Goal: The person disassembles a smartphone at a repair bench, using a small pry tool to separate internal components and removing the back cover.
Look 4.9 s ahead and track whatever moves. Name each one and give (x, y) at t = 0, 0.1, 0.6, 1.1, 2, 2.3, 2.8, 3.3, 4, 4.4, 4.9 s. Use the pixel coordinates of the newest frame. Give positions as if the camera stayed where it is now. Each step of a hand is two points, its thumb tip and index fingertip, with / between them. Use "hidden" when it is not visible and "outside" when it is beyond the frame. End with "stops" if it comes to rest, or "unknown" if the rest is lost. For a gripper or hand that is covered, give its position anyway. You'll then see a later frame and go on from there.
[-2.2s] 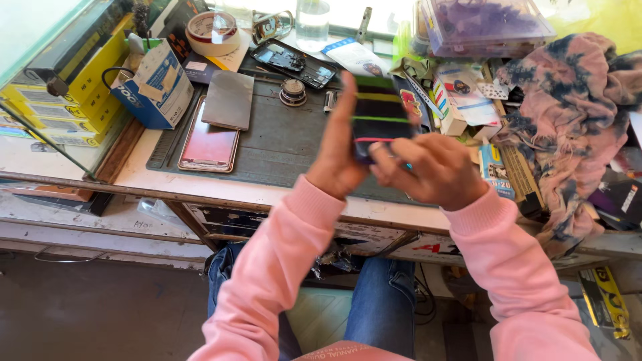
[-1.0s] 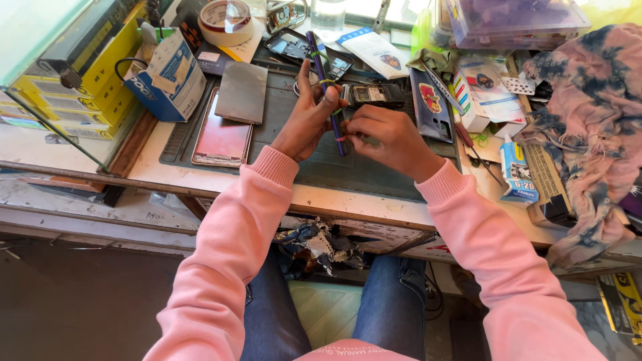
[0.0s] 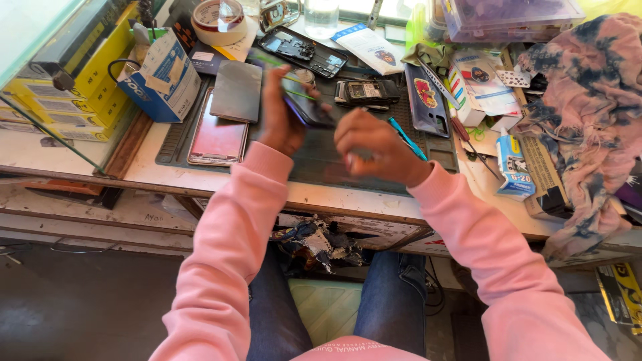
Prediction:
smartphone body with black screen: (291, 92) (277, 85) (290, 90) (305, 83) (336, 93) (343, 94) (346, 94) (349, 93) (338, 93) (347, 89) (350, 90)
phone back cover: hidden hidden hidden hidden (336, 93) (343, 94) (346, 94) (349, 93) (338, 93) (347, 89) (350, 90)
red rubber band: (339, 172) (341, 181) (456, 176) hidden hidden hidden hidden hidden hidden hidden hidden
green rubber band: (269, 63) (262, 62) (277, 58) (282, 51) (341, 62) (347, 63) (357, 50) hidden hidden hidden (481, 125)
yellow rubber band: (278, 73) (273, 73) (290, 77) (296, 72) (339, 88) (344, 90) (348, 88) (347, 90) (338, 88) (342, 81) (352, 74)
green rubber band: (295, 93) (280, 86) (296, 94) (311, 101) (339, 115) (346, 116) (350, 116) (348, 116) (342, 116) (349, 114) (353, 115)
left hand: (283, 63)/(299, 78) (259, 58)/(285, 74) (277, 59)/(300, 76) (319, 73)/(291, 55) (335, 90)/(328, 66) (345, 95)/(335, 67) (347, 91)/(337, 68) (347, 94)/(338, 71) (339, 96)/(329, 65) (342, 100)/(341, 79) (345, 99)/(344, 80)
right hand: (346, 162)/(348, 155) (348, 182)/(352, 175) (469, 174)/(466, 167) (377, 142)/(380, 118) (359, 82)/(366, 59) (370, 69)/(374, 59) (380, 47)/(387, 47) outside/(431, 3) (494, 88)/(498, 86) (356, 95)/(360, 80) (374, 70)/(380, 71)

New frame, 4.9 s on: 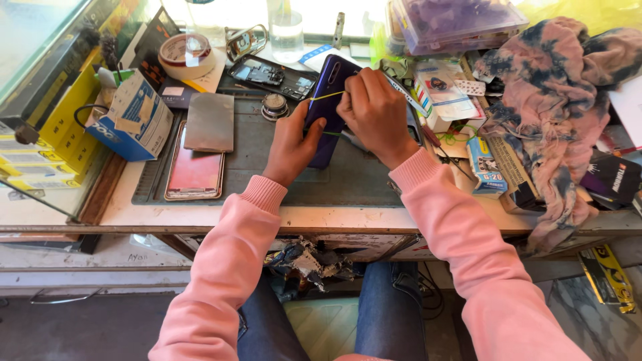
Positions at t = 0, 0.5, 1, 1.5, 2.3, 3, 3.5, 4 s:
smartphone body with black screen: (327, 110) (324, 106) (333, 106) (322, 111) (313, 109) (304, 112) (305, 121) (292, 117)
phone back cover: (327, 110) (324, 106) (333, 106) (322, 111) (313, 109) (304, 112) (305, 121) (292, 117)
yellow rubber band: (327, 95) (317, 93) (340, 83) (320, 80) (461, 128) hidden hidden hidden
green rubber band: (332, 133) (330, 129) (334, 130) (328, 132) (322, 129) (309, 132) (312, 152) (309, 159)
left hand: (323, 119)/(319, 101) (320, 117)/(315, 105) (323, 119)/(319, 105) (319, 120)/(313, 106) (311, 115)/(307, 103) (308, 115)/(299, 94) (309, 116)/(303, 98) (290, 107)/(289, 101)
right hand: (348, 91)/(353, 92) (325, 95)/(329, 93) (348, 3)/(361, 10) (328, 88)/(332, 82) (464, 127)/(460, 125) (327, 134)/(325, 120) (333, 159)/(334, 153) (336, 164)/(339, 162)

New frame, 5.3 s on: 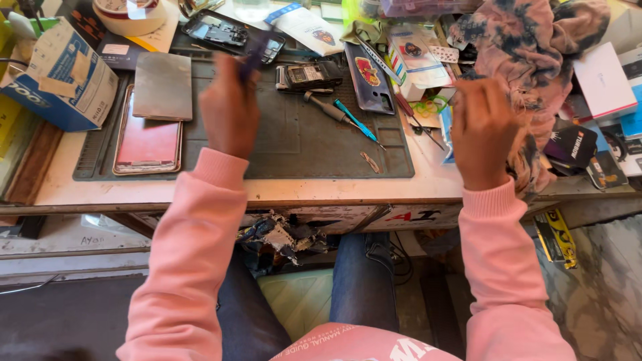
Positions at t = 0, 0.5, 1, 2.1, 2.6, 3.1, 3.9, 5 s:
smartphone body with black screen: (255, 58) (261, 128) (266, 133) (265, 119) (270, 123) (273, 117) (186, 60) (196, 125)
purple phone midframe: hidden hidden hidden hidden hidden hidden (263, 123) (288, 116)
pry tool with maroon handle: (406, 107) (406, 107) hidden (403, 102) (406, 102) (346, 105) (347, 110) (349, 120)
left hand: (253, 76)/(241, 63) (264, 137)/(271, 127) (256, 167)/(248, 111) (263, 149)/(235, 110) (267, 150)/(237, 108) (269, 157)/(246, 103) (163, 106)/(162, 83) (266, 138)/(265, 137)
right hand: (463, 100)/(457, 91) (371, 142)/(377, 136) (367, 129)/(371, 114) (410, 109)/(415, 108) (412, 112)/(409, 97) (360, 116)/(355, 102) (359, 121)/(352, 106) (346, 127)/(349, 115)

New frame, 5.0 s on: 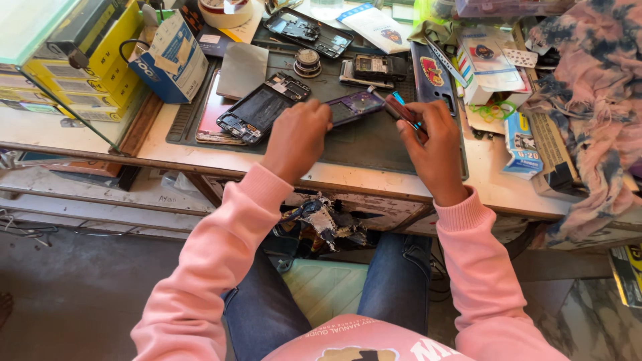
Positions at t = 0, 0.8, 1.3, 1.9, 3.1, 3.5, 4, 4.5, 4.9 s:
purple phone midframe: (346, 107) (343, 87) (271, 82) (254, 84) stops
phone back cover: (351, 130) (337, 128) (333, 129) (358, 137) (390, 158) stops
pry tool with maroon handle: (405, 114) (357, 148) (386, 143) (429, 137) (442, 164) (438, 169) (418, 159) stops
left hand: (323, 125)/(322, 124) (315, 96)/(314, 99) (270, 106)/(263, 88) (366, 191)/(335, 121) (366, 158)/(385, 116) (363, 159)/(383, 130) stops
right hand: (402, 123)/(407, 111) (365, 142)/(360, 122) (406, 121)/(405, 107) (409, 129)/(416, 123) (426, 159)/(426, 144) (428, 167)/(428, 155) (429, 176)/(414, 150) (431, 179)/(419, 155) (432, 180)/(417, 156)

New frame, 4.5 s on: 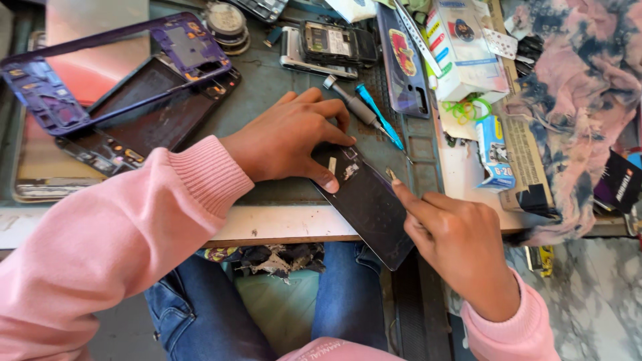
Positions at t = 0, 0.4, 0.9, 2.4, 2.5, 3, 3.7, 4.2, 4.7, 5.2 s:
phone back cover: (365, 204) (364, 205) (360, 200) (366, 216) (364, 215) (335, 167) (330, 163) (325, 164) (331, 168) (330, 160)
pry tool with maroon handle: (396, 191) (392, 190) (388, 187) (405, 205) (403, 204) (411, 134) (358, 144) (351, 151) (346, 136) (343, 127)
left hand: (327, 194)/(351, 146) (327, 193)/(350, 146) (323, 187)/(347, 142) (333, 134)/(334, 132) (340, 122)/(335, 119) (305, 122)/(303, 79) (320, 156)/(296, 116) (313, 155)/(284, 121) (319, 159)/(292, 129) (317, 148)/(296, 117)
right hand: (411, 221)/(397, 188) (412, 221)/(395, 189) (404, 218)/(389, 182) (403, 205)/(396, 170) (400, 201)/(396, 166) (414, 154)/(411, 118) (370, 152)/(352, 128) (367, 172)/(352, 144) (373, 161)/(351, 129) (374, 153)/(346, 115)

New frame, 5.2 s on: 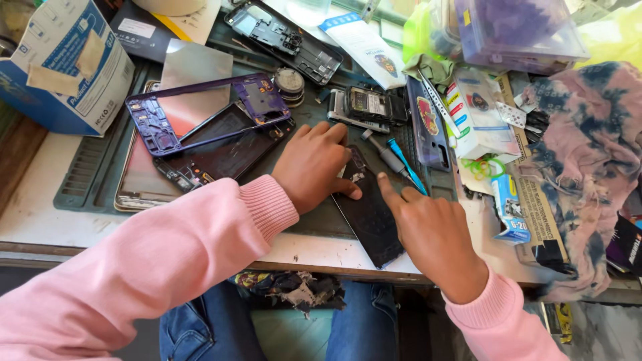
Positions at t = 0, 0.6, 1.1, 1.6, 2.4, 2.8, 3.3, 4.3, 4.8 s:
pry tool with maroon handle: (379, 182) (380, 181) (373, 175) (374, 175) (394, 186) (411, 194) (407, 182) (387, 188) (382, 175)
left hand: (357, 197)/(340, 170) (358, 198)/(341, 170) (359, 200)/(342, 171) (359, 199)/(343, 172) (357, 161)/(355, 155) (352, 156)/(353, 151) (358, 158)/(340, 137) (352, 181)/(340, 167) (352, 184)/(339, 173)
right hand: (406, 205)/(383, 172) (407, 204)/(383, 168) (398, 204)/(381, 166) (399, 201)/(381, 166) (397, 196)/(382, 166) (404, 197)/(389, 168) (420, 196)/(402, 170) (392, 191)/(387, 181) (393, 188)/(388, 180)

